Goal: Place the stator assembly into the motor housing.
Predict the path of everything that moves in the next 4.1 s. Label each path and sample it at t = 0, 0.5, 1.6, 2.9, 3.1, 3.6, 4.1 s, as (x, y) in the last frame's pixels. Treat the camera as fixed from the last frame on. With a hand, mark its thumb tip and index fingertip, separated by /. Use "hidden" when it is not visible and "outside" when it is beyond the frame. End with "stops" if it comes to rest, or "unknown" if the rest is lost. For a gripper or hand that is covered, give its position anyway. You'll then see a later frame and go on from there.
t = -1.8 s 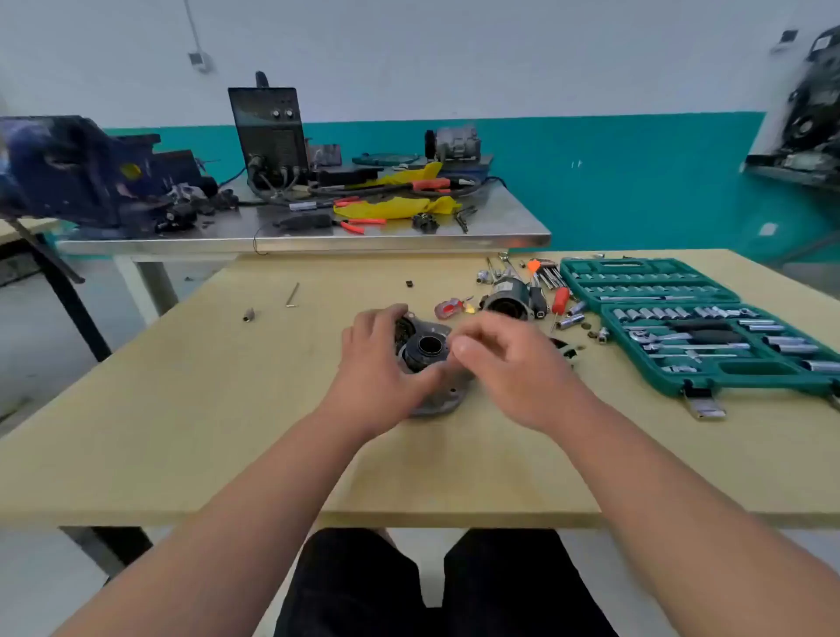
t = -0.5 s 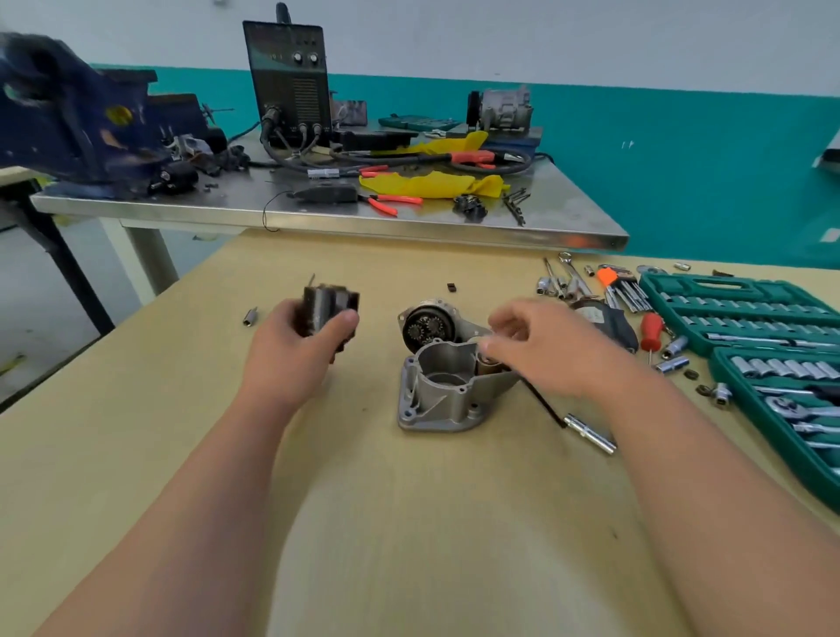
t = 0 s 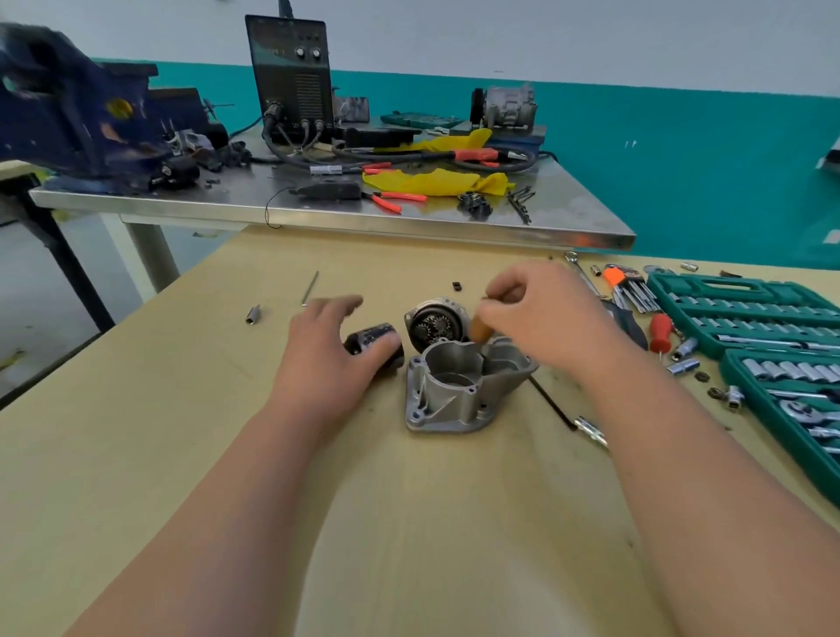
black cylindrical solenoid: (374, 347) (366, 326) (380, 284) (394, 253) (387, 271) (360, 306) (360, 336)
copper-coloured plunger sleeve: (482, 327) hidden hidden (333, 375) stops
round black end cap: hidden hidden (689, 418) (525, 388) (529, 390) (544, 398) (544, 398)
left hand: (398, 333)/(366, 291) (395, 363)/(400, 347) (470, 385)/(436, 320) (409, 264)/(395, 242) (405, 290)/(386, 268) (400, 293)/(363, 266) (391, 336)/(368, 302)
right hand: (474, 307)/(477, 307) (407, 281)/(443, 290) (536, 316)/(514, 304) (521, 342)/(517, 361) (529, 336)/(514, 353) (627, 327)/(612, 368) (570, 339)/(562, 358)

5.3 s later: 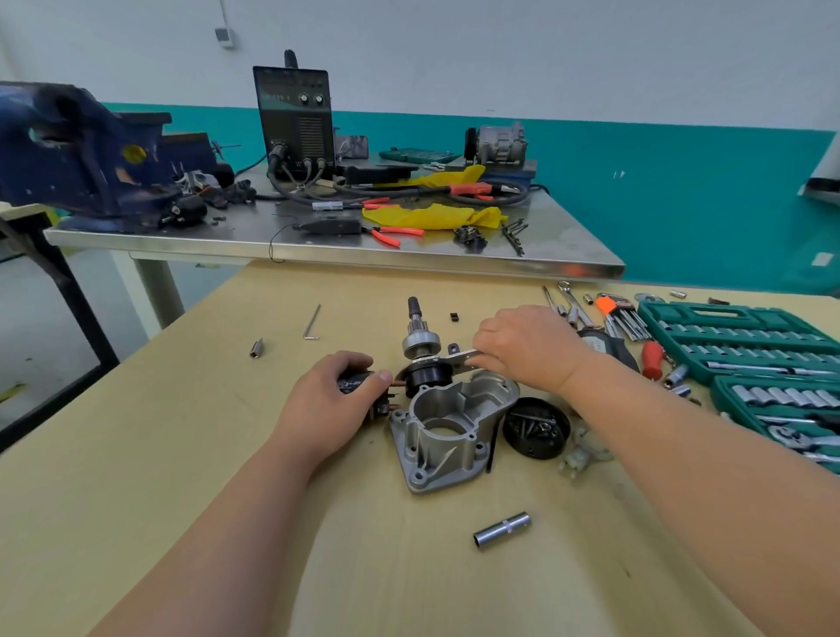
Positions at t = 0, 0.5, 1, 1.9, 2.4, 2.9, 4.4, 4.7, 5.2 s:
black cylindrical solenoid: (364, 393) (364, 393) (366, 386) (369, 368) (354, 347) (502, 308) (589, 413) (599, 404) (573, 378)
cast aluminium drive housing: (450, 429) (450, 429) (450, 429) (437, 480) (553, 417) stops
planetary gear and pinion shaft assembly: (425, 361) (445, 358) (460, 319) (279, 377) (305, 379) (367, 401) (464, 426) (509, 465) (524, 503)
left hand: (382, 371)/(374, 360) (380, 367)/(373, 357) (483, 383)/(440, 290) (228, 329)/(284, 337) (312, 350)/(294, 355) (374, 373)/(361, 360) (496, 482)/(460, 374) (516, 512)/(522, 417) (570, 466)/(569, 458)
right hand: (461, 355)/(475, 348) (460, 326)/(488, 341) (512, 262)/(512, 293) (407, 476)/(411, 378) (340, 365)/(352, 311) (525, 282)/(496, 298) (612, 384)/(533, 406) (629, 375)/(553, 382) (599, 344)/(543, 358)

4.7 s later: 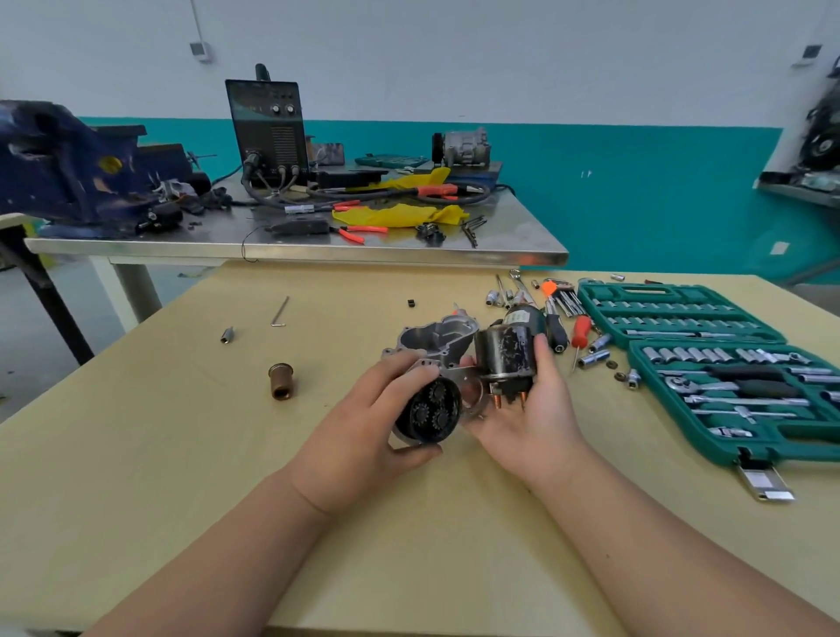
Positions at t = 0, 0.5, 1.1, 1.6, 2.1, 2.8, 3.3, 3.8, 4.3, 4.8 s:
black cylindrical solenoid: (505, 356) (475, 331) (480, 372) (490, 389) (469, 372) (451, 351) (498, 351) (556, 348) (601, 346) (556, 339)
planetary gear and pinion shaft assembly: (428, 406) (441, 437) (437, 431) (446, 430) (462, 422) (461, 423) (463, 416) (580, 350) (567, 365) (529, 382)
round black end cap: (476, 385) (476, 385) (476, 385) (476, 385) (476, 385) (476, 385) (476, 385) (476, 385) (492, 377) (358, 329)
left hand: (438, 447)/(434, 364) (477, 404)/(481, 401) (481, 410)/(479, 360) (476, 416)/(462, 370) (498, 417)/(464, 353) (468, 383)/(432, 344) (508, 408)/(486, 345) (425, 372)/(415, 343) (515, 390)/(478, 356) (344, 308)/(367, 325)
right hand: (528, 330)/(471, 342) (493, 302)/(453, 317) (486, 353)/(451, 355) (502, 335)/(470, 351) (483, 308)/(456, 331) (436, 359)/(482, 285) (482, 352)/(486, 320) (606, 327)/(581, 332) (615, 333)/(585, 340) (573, 325)/(555, 332)

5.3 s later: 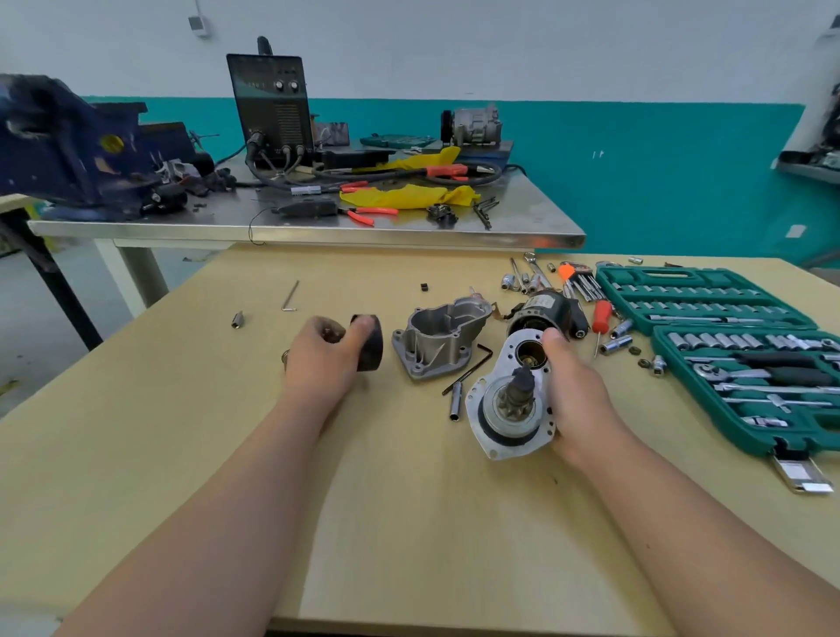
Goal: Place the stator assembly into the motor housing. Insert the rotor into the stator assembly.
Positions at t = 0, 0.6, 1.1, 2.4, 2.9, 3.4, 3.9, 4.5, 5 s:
black cylindrical solenoid: (532, 352) (527, 356) (522, 360) (517, 361) (513, 360) (514, 360) (509, 361) (498, 353) (506, 360)
planetary gear and pinion shaft assembly: (512, 405) (507, 413) (500, 418) (496, 422) (493, 423) (494, 424) (491, 429) (497, 448) (499, 457)
round black end cap: (366, 343) (376, 368) (376, 368) (389, 349) (375, 361) stops
left hand: (366, 312)/(347, 340) (328, 322)/(320, 349) (343, 333)/(351, 333) (414, 346)/(370, 327) (323, 357)/(333, 353) (347, 347)/(349, 347) (468, 354)/(481, 354) (442, 337)/(459, 345) (442, 350)/(459, 347)
right hand: (543, 331)/(520, 343) (543, 332)/(526, 328) (537, 331)/(522, 331) (529, 331)/(516, 339) (524, 331)/(511, 333) (524, 334)/(512, 333) (518, 336)/(507, 333) (504, 345)/(486, 319) (532, 332)/(489, 327)

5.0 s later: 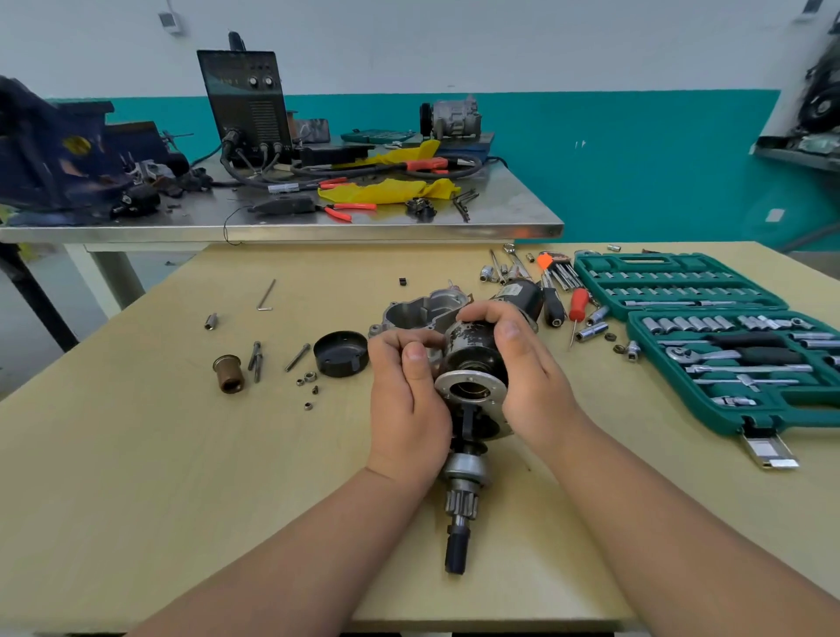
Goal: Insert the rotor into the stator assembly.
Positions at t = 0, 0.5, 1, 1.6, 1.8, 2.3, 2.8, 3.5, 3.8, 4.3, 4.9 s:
black cylindrical solenoid: (472, 349) (473, 353) (477, 360) (495, 335) (492, 339) (480, 352) (483, 356) stops
planetary gear and pinion shaft assembly: (467, 447) (471, 455) (471, 458) (469, 428) (470, 421) (490, 426) (491, 429) stops
left hand: (409, 342)/(426, 339) (414, 343)/(430, 341) (412, 345)/(428, 345) (428, 343)/(441, 342) (446, 341)/(457, 343) (441, 318)/(445, 328) (446, 322)/(448, 334) stops
right hand: (496, 320)/(455, 317) (482, 316)/(449, 317) (467, 393)/(441, 331) (481, 342)/(466, 304) (485, 324)/(465, 304) (482, 313)/(450, 325) (485, 308)/(456, 327) (486, 323)/(463, 333) (490, 329)/(464, 332) (494, 331)/(466, 332) (489, 340)/(465, 330)

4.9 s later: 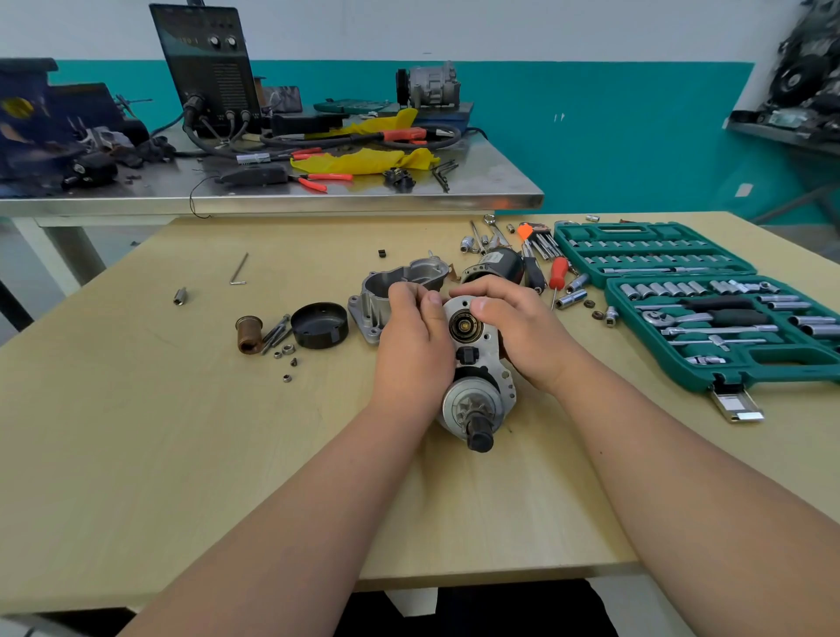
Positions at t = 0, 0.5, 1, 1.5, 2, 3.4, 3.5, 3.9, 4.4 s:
planetary gear and pinion shaft assembly: (474, 398) (460, 390) (455, 383) stops
left hand: (429, 289)/(430, 304) (431, 326)/(439, 326) (445, 331)/(456, 327) (443, 322)/(444, 332) (445, 329)/(449, 326) (451, 326)/(461, 320) (449, 327)/(460, 321) (449, 332)/(459, 328) (442, 330)/(448, 325)
right hand: (470, 305)/(445, 296) (464, 299)/(450, 291) (467, 294)/(453, 287) (465, 294)/(455, 285) (467, 295)/(456, 284) (468, 292)/(461, 281) stops

